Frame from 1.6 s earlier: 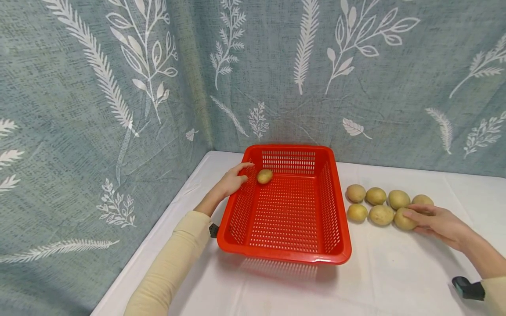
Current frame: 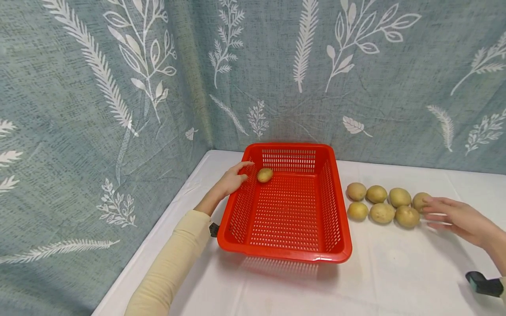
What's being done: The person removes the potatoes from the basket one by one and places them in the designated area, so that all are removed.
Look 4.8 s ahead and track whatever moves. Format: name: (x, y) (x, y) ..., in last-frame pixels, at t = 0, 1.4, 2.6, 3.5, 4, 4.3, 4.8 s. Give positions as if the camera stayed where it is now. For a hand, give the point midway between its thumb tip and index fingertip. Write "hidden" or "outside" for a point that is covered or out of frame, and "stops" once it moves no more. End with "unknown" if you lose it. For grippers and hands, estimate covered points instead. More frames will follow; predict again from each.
right hand: (410, 200) (411, 161) (370, 139) (333, 136) (317, 138) (308, 138) (293, 144)

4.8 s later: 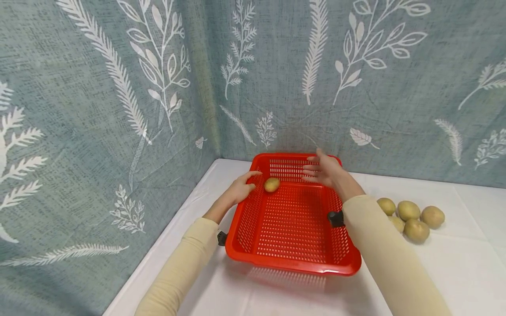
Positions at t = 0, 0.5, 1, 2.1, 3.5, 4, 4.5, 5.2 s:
oval yellow potato: (272, 184) (272, 184) (272, 184) (272, 184) (271, 188) (270, 188) (276, 184) (291, 175)
right hand: (301, 154) (293, 160) (284, 163) (276, 171) (261, 180) (261, 182) (267, 179) (281, 169)

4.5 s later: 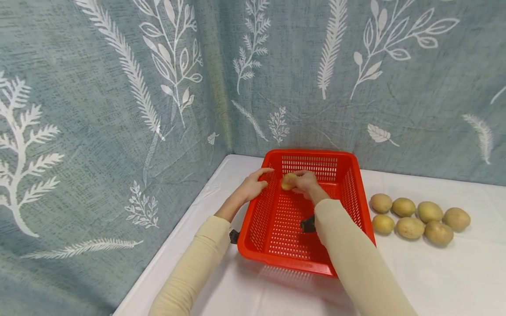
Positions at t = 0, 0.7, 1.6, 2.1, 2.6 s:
oval yellow potato: (289, 182) (304, 172) (322, 154) (340, 150) (368, 159)
right hand: (279, 176) (294, 166) (311, 149) (329, 143) (354, 153)

